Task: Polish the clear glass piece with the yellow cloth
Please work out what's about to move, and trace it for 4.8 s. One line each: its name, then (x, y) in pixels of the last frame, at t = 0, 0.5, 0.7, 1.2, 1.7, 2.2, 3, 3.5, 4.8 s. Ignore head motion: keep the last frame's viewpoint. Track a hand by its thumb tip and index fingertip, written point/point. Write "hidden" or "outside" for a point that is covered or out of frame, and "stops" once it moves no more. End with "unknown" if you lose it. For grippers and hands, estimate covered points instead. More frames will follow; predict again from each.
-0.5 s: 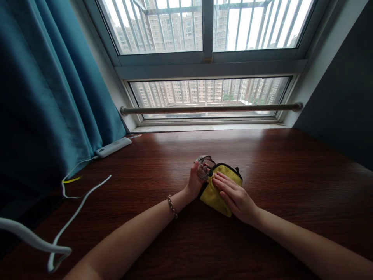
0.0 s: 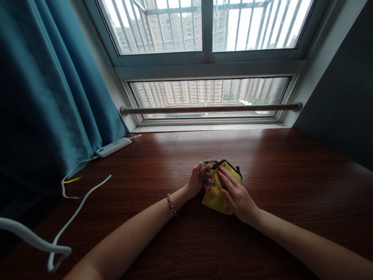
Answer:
clear glass ashtray: (208, 173) (209, 172) (208, 171) (206, 166) (205, 167) (212, 170) (218, 178) (212, 174) (208, 167)
yellow cloth with black trim: (222, 188) (221, 192) (221, 193) (221, 193) (221, 191) (222, 191) (224, 196) (222, 197) (223, 192)
left hand: (200, 161)/(213, 171) (199, 160)/(215, 173) (197, 160)/(214, 172) (196, 157)/(208, 167) (203, 160)/(210, 167) (217, 172)/(211, 167) (222, 186)/(218, 170) (206, 166)/(216, 176) (199, 157)/(210, 166)
right hand: (222, 191)/(218, 171) (225, 188)/(222, 169) (224, 190)/(221, 170) (222, 196)/(216, 178) (226, 191)/(216, 176) (226, 194)/(222, 176) (225, 192)/(221, 176) (223, 191)/(221, 171) (215, 212)/(206, 192)

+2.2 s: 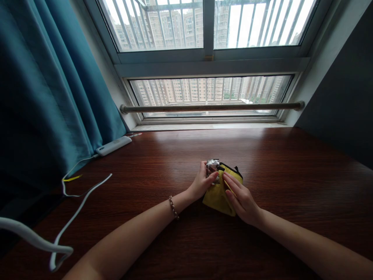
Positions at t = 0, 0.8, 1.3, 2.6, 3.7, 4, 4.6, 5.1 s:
clear glass ashtray: (213, 169) (219, 177) (213, 173) (209, 166) stops
yellow cloth with black trim: (223, 191) (224, 195) (223, 196) (224, 191) (252, 191) (240, 195) stops
left hand: (217, 171)/(212, 166) (223, 185)/(219, 169) (207, 165)/(217, 175) (200, 156)/(211, 165) stops
right hand: (227, 193)/(223, 175) (226, 191)/(222, 175) (223, 190)/(222, 170) (216, 211)/(207, 191) (282, 179)/(284, 174) (247, 208)/(234, 195) (234, 217)/(227, 201) (225, 205)/(225, 184)

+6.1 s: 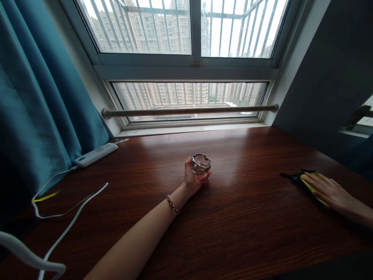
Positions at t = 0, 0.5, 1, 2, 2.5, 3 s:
clear glass ashtray: (200, 164) (202, 165) (206, 164) (291, 157) (285, 154) (285, 153)
left hand: (190, 158)/(206, 165) (191, 158)/(209, 167) (194, 157)/(213, 163) (205, 160)/(219, 172) stops
right hand: (312, 192)/(303, 176) (212, 178)/(207, 168) (206, 176)/(203, 177) (298, 162)/(297, 159) (293, 159)/(291, 157) (286, 150)/(286, 148)

